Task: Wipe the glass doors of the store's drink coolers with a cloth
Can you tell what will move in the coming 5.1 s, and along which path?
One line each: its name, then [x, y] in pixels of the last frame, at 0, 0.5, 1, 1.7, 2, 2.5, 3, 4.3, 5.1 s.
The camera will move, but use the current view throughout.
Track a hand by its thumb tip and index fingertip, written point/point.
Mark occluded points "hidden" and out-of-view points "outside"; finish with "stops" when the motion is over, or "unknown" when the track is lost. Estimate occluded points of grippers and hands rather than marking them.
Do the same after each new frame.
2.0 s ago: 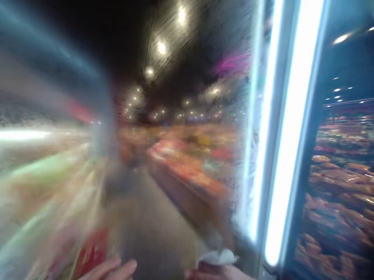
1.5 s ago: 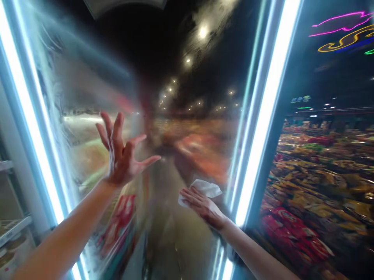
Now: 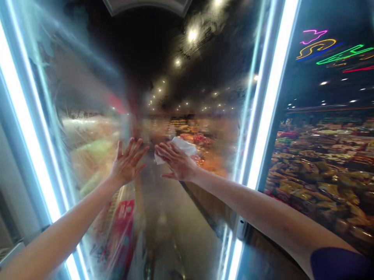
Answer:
white cloth: [177, 150] [173, 133] [149, 123] [154, 106] [180, 106] [213, 138] [231, 130] [164, 149] [152, 159]
left hand: [146, 164]/[148, 147] [132, 157]/[131, 140] [114, 153]/[108, 134] [116, 146]/[108, 126] [141, 141]/[137, 117] [187, 143]/[193, 118] [194, 155]/[200, 131] [130, 160]/[132, 144] [116, 179]/[114, 163]
right hand: [161, 165]/[157, 139] [150, 159]/[147, 135] [124, 153]/[121, 124] [129, 133]/[125, 105] [151, 131]/[148, 107] [190, 154]/[196, 124] [200, 150]/[215, 126] [138, 168]/[139, 147] [126, 180]/[127, 159]

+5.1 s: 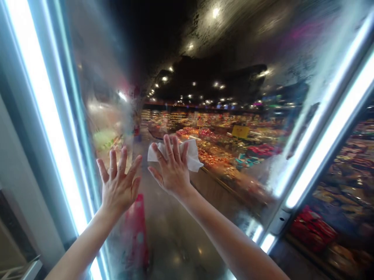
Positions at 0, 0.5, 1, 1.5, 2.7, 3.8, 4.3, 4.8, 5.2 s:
white cloth: [180, 154] [201, 174] [233, 167] [253, 161] [232, 96] [170, 81] [171, 85] [207, 102] [252, 95]
left hand: [138, 175]/[140, 157] [171, 175]/[178, 159] [205, 179]/[220, 164] [225, 176]/[242, 159] [173, 116]/[179, 90] [131, 111]/[129, 80] [130, 119]/[128, 89] [170, 114]/[179, 84] [209, 101]/[234, 69]
right hand: [149, 175]/[151, 153] [173, 181]/[179, 160] [203, 174]/[215, 155] [221, 171]/[246, 152] [192, 103]/[208, 64] [133, 101]/[130, 65] [137, 128]/[134, 94] [176, 119]/[178, 85] [216, 111]/[226, 75]

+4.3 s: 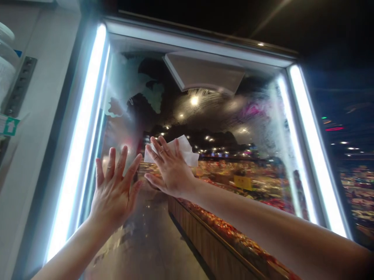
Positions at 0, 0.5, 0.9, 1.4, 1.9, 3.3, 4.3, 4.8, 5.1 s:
white cloth: [175, 152] [208, 165] [245, 160] [269, 147] [243, 141] [195, 115] [264, 123] [257, 167] [247, 214]
left hand: [137, 182]/[141, 158] [175, 176]/[183, 155] [209, 165]/[224, 144] [218, 164]/[230, 146] [192, 143]/[196, 129] [145, 131]/[145, 112] [222, 143]/[222, 126] [218, 175]/[226, 153] [200, 237]/[211, 207]
right hand: [143, 189]/[144, 158] [182, 181]/[181, 152] [217, 172]/[218, 145] [239, 172]/[248, 144] [215, 159]/[216, 126] [167, 123]/[170, 98] [233, 141]/[241, 114] [232, 193]/[237, 152] [230, 260]/[227, 204]

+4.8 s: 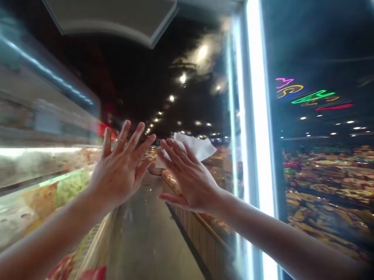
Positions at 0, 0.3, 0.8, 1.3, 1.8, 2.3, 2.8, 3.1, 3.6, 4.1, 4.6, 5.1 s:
white cloth: [188, 150] [173, 204] [161, 229] outside [121, 238] [167, 245] [217, 258] [221, 249] [220, 253] [184, 219] [126, 258] [80, 256]
left hand: [148, 161]/[156, 134] [124, 228]/[128, 198] outside/[80, 261] outside/[38, 265] outside/[37, 262] outside/[95, 253] outside/[169, 278] outside/[175, 265] outside/[173, 261] [130, 277]/[134, 249] outside/[67, 254] outside/[15, 276]
right hand: [159, 181]/[165, 132] [143, 253]/[149, 194] outside/[113, 251] outside outside/[76, 259] outside/[127, 254] outside/[192, 250] outside/[204, 247] [178, 271]/[197, 235] [140, 261]/[162, 219] outside/[97, 244] outside/[37, 264]

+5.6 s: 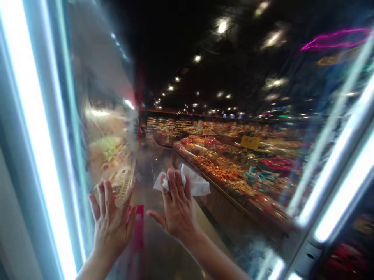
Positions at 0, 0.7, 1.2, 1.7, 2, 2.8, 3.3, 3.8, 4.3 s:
white cloth: [183, 182] [262, 162] [284, 169] [300, 118] [282, 115] [213, 68] [156, 86] [202, 78] [260, 117]
left hand: [134, 207]/[132, 189] [200, 186]/[212, 167] [228, 168]/[249, 148] [219, 140]/[233, 119] [206, 129]/[219, 106] [140, 111]/[146, 84] [111, 119]/[116, 87] [142, 126]/[152, 94] [207, 124]/[237, 93]
right hand: [145, 215]/[161, 179] [214, 185]/[243, 158] [241, 172]/[273, 147] [246, 141]/[282, 109] [230, 139]/[254, 100] [159, 124]/[168, 75] [116, 137]/[114, 84] [160, 141]/[159, 90] [224, 154]/[241, 103]

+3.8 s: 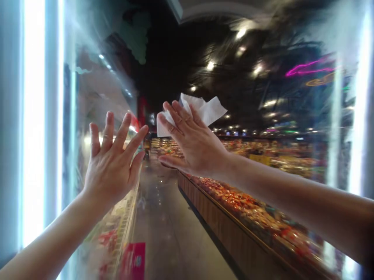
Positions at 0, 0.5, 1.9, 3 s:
white cloth: [193, 114] [257, 146] [263, 90] [180, 49]
left hand: [139, 157]/[148, 129] [205, 153]/[228, 124] [195, 115]/[204, 88] [125, 96]/[123, 70]
right hand: [157, 172]/[154, 125] [227, 184]/[234, 133] [220, 135]/[220, 85] [139, 112]/[141, 68]

